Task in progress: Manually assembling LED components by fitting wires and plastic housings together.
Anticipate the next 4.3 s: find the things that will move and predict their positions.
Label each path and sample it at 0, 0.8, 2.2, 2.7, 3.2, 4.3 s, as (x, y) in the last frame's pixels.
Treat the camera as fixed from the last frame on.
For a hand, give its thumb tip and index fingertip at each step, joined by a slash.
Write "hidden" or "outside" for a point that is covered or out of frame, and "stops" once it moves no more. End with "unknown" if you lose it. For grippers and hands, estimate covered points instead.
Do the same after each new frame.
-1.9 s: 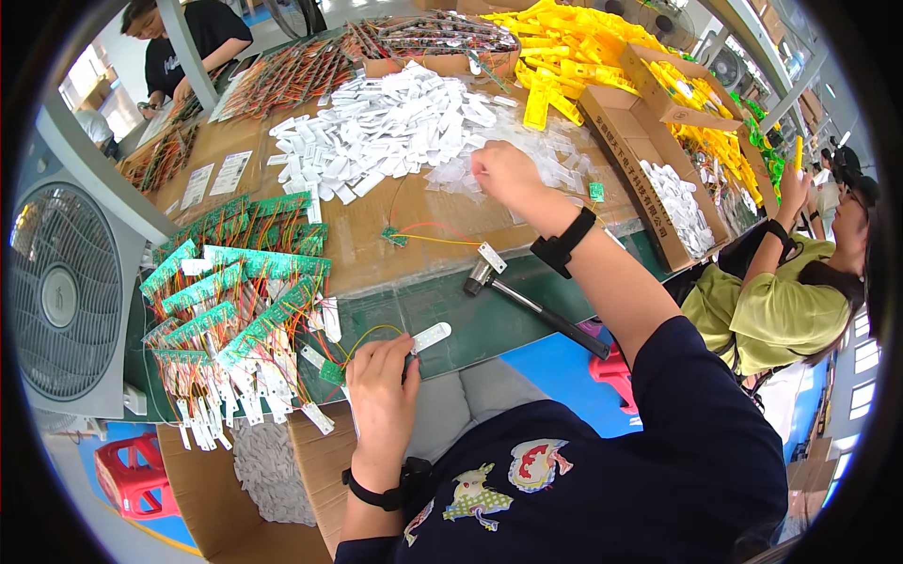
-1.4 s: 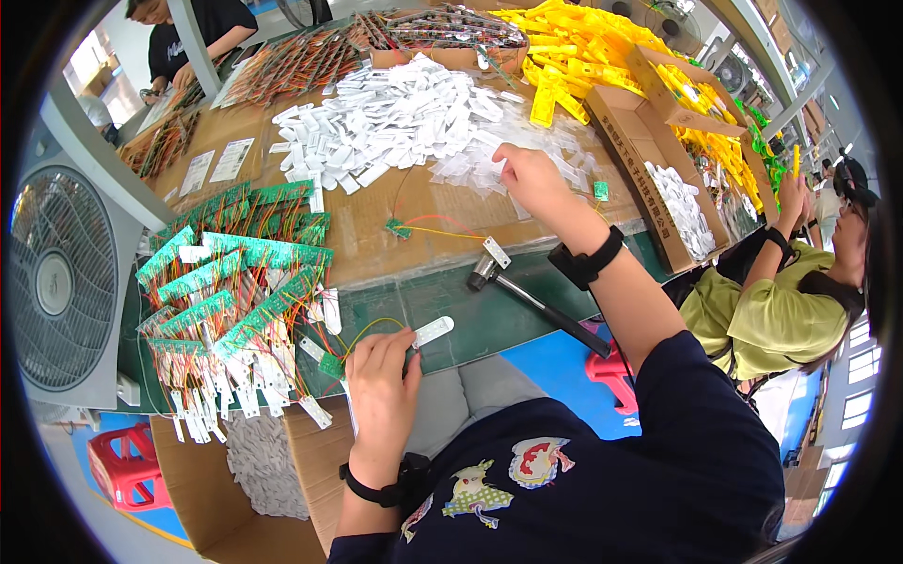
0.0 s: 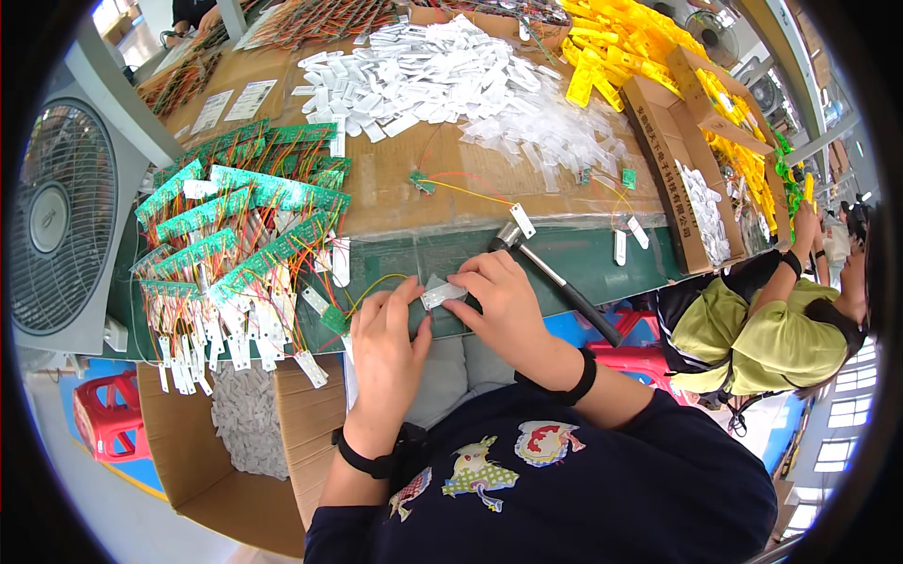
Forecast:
white LED housing with wired circuit board: (442, 295) (438, 301) (442, 294) (435, 300) (440, 297) (647, 190)
small mallet with black grip: (555, 278) (555, 278) (487, 300) (491, 314) (509, 324) (505, 275)
right hand: (457, 303)/(456, 282) (454, 305)/(450, 290) (521, 325)/(501, 291) (519, 336)/(502, 307) (512, 346)/(498, 317) (649, 207)/(661, 195)

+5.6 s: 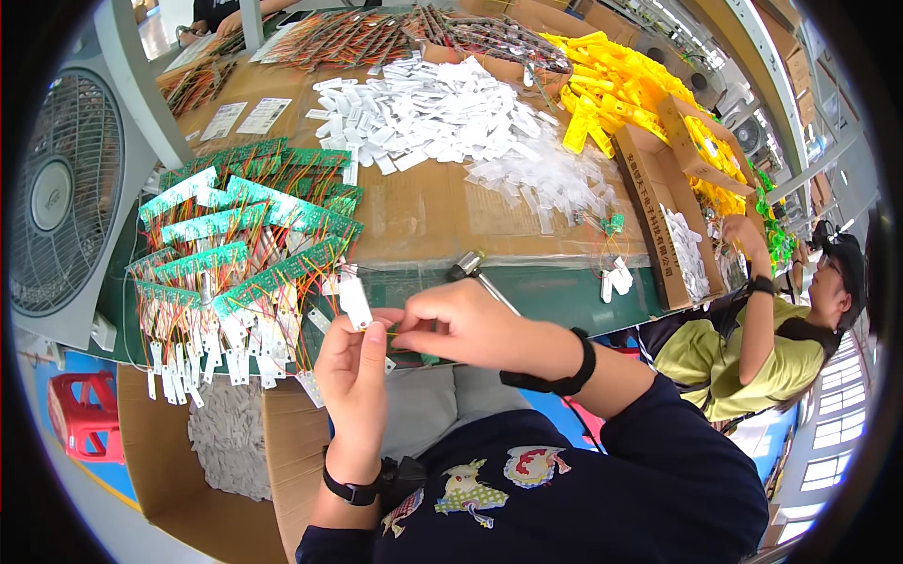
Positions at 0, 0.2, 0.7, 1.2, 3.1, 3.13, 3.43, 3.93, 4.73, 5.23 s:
white LED strip wired to green board: (356, 303) (344, 318) (423, 351) (455, 369) (477, 321) (477, 312) (443, 318) (423, 337) stops
white plastic housing: hidden hidden (484, 197) (460, 366) (482, 322) (482, 313) (446, 318) (426, 337) stops
left hand: (375, 325)/(389, 319) (361, 340)/(379, 337) (405, 365)/(416, 389) (443, 384)/(430, 408) (428, 379)/(421, 375) (420, 379)/(414, 373) (365, 328)/(362, 314) (397, 332)/(391, 328) (402, 356)/(403, 336) (408, 358)/(409, 343)
right hand: (408, 326)/(421, 318) (491, 179)/(499, 170) (507, 213)/(505, 196) (481, 372)/(463, 348) (478, 328)/(472, 311) (480, 318)/(474, 302) (444, 317)/(441, 310) (426, 338)/(422, 331) (427, 336)/(428, 332) (439, 321)/(441, 315)

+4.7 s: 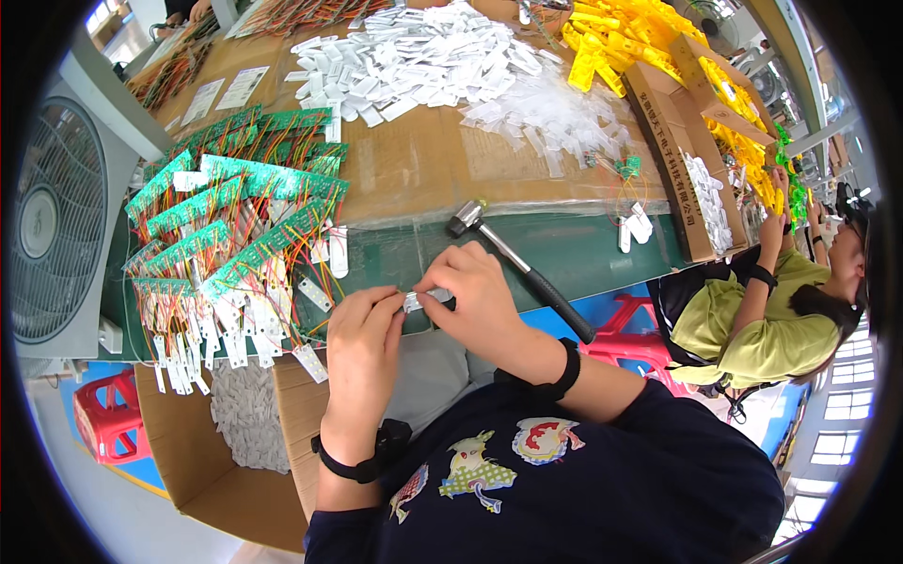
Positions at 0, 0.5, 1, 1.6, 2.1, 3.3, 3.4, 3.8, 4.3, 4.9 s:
small mallet with black grip: (525, 268) (525, 268) (525, 268) (525, 268) (525, 268) (511, 295) (482, 300) (530, 266) (524, 260) (524, 260)
white LED strip wired to green board: (425, 298) (422, 297) (426, 295) (418, 299) (413, 301) (426, 295) (419, 297) (427, 292) (655, 170) hidden
white plastic housing: (427, 298) (424, 297) (428, 295) (418, 300) (413, 302) (427, 295) (419, 297) (427, 292) (656, 172) hidden
clear plastic cover: hidden hidden (552, 164) (420, 291) (413, 301) hidden hidden hidden hidden hidden
large cardboard box of white parts: (233, 444) (233, 444) (233, 444) (233, 444) (233, 444) (233, 444) (233, 444) (233, 444) (233, 444) (238, 427)
left hand: (402, 321)/(401, 300) (409, 322)/(408, 306) (407, 322)/(408, 310) (407, 323)/(388, 291) (408, 326)/(399, 297) (409, 326)/(394, 286) (410, 325)/(390, 283) (411, 325)/(390, 281) (238, 399)/(228, 390) (290, 420)/(270, 423)
right hand: (429, 296)/(429, 293) (440, 280)/(441, 273) (558, 173)/(562, 158) (435, 298)/(435, 282) (427, 308)/(421, 291) (499, 299)/(485, 276) (488, 305)/(468, 282) (468, 278)/(448, 249) (646, 194)/(661, 182) (613, 206)/(630, 198)

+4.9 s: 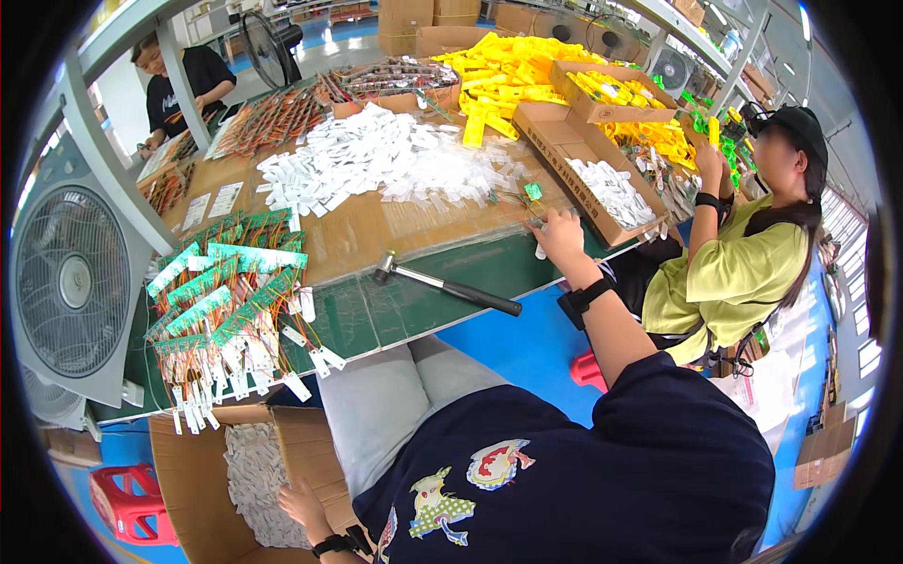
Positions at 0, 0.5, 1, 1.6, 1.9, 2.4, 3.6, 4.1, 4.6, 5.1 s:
large cardboard box of white parts: (251, 486) (250, 487) (250, 488) (256, 506) (253, 512) (258, 502) (250, 508) (255, 495) (263, 496) (272, 494)
left hand: (299, 480)/(282, 485) (324, 491)/(287, 483) (330, 493)/(287, 484) (335, 508)/(286, 496) (327, 513)/(279, 500) (331, 505)/(280, 492) (343, 505)/(294, 497) (340, 496)/(291, 488) (323, 526)/(299, 519) (316, 526)/(302, 523)
right hand: (533, 231)/(546, 218) (529, 228)/(540, 223) (563, 210)/(569, 203) (553, 221)/(558, 227) (552, 227)/(557, 221) (558, 194)/(568, 194) (377, 217)/(362, 212) (362, 204)/(343, 189) (435, 383)/(437, 382) (398, 409)/(396, 406)

